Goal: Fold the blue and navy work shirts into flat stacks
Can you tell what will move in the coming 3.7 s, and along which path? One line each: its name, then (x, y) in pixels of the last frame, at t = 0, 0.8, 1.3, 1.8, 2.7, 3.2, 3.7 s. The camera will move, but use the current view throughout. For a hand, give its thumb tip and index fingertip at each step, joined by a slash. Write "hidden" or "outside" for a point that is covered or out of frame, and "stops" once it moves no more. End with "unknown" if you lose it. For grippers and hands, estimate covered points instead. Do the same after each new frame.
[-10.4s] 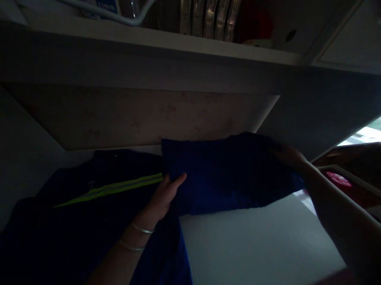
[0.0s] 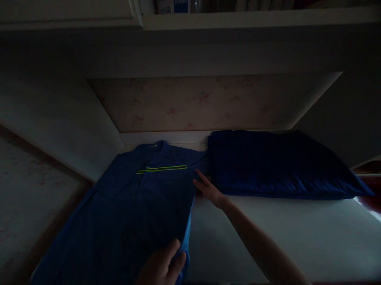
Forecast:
blue work shirt with thin yellow stripes: (131, 218) (180, 218) (186, 215) (180, 213) (177, 203) (177, 208) (179, 213)
right hand: (194, 179)/(196, 170) (235, 156)/(246, 147) (218, 158)/(217, 152) (235, 152)/(238, 148) (222, 154)/(220, 148) (242, 155)/(243, 158) (237, 146)/(237, 145)

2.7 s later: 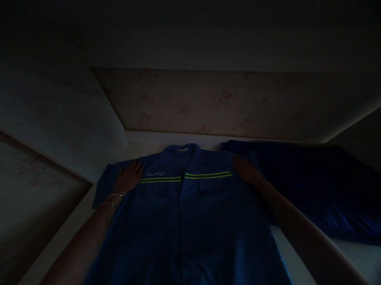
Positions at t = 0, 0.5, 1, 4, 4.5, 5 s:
blue work shirt with thin yellow stripes: (182, 220) (182, 228) (184, 239) (185, 274) (182, 227) (175, 229)
left hand: (140, 170)/(139, 163) (107, 188)/(101, 188) (108, 182)/(108, 183) unknown
right hand: (238, 166)/(235, 159) (262, 170)/(262, 174) (259, 160)/(258, 159) (295, 224)/(286, 222) (233, 170)/(237, 168) (226, 191)/(226, 184)

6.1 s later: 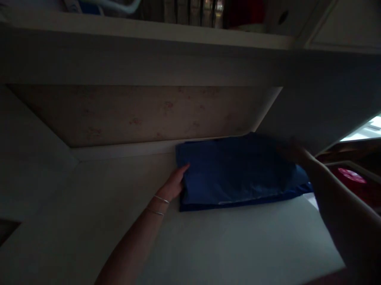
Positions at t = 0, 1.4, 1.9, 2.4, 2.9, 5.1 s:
blue work shirt with thin yellow stripes: (241, 170) (234, 174) (234, 174) (234, 174) (234, 174) (139, 250)
left hand: (191, 165)/(193, 165) (156, 225)/(161, 226) (156, 224)/(160, 225) (156, 223)/(161, 224) (156, 223)/(161, 225) (61, 264)/(66, 257)
right hand: (276, 145)/(281, 140) (191, 227)/(187, 226) (191, 227)/(188, 227) (192, 226)/(188, 226) (192, 226)/(188, 226) (207, 238)/(204, 239)

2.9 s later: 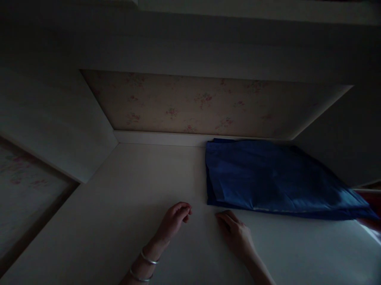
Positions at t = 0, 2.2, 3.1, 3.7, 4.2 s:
blue work shirt with thin yellow stripes: (277, 177) (175, 227) (141, 201) (135, 203) (135, 231)
left hand: (189, 208)/(191, 211) (114, 221)/(116, 217) (125, 168)/(123, 160) (76, 250)/(94, 219) outside
right hand: (220, 220)/(215, 218) (242, 234)/(236, 234) (215, 156)/(219, 157) (162, 251)/(158, 249) outside

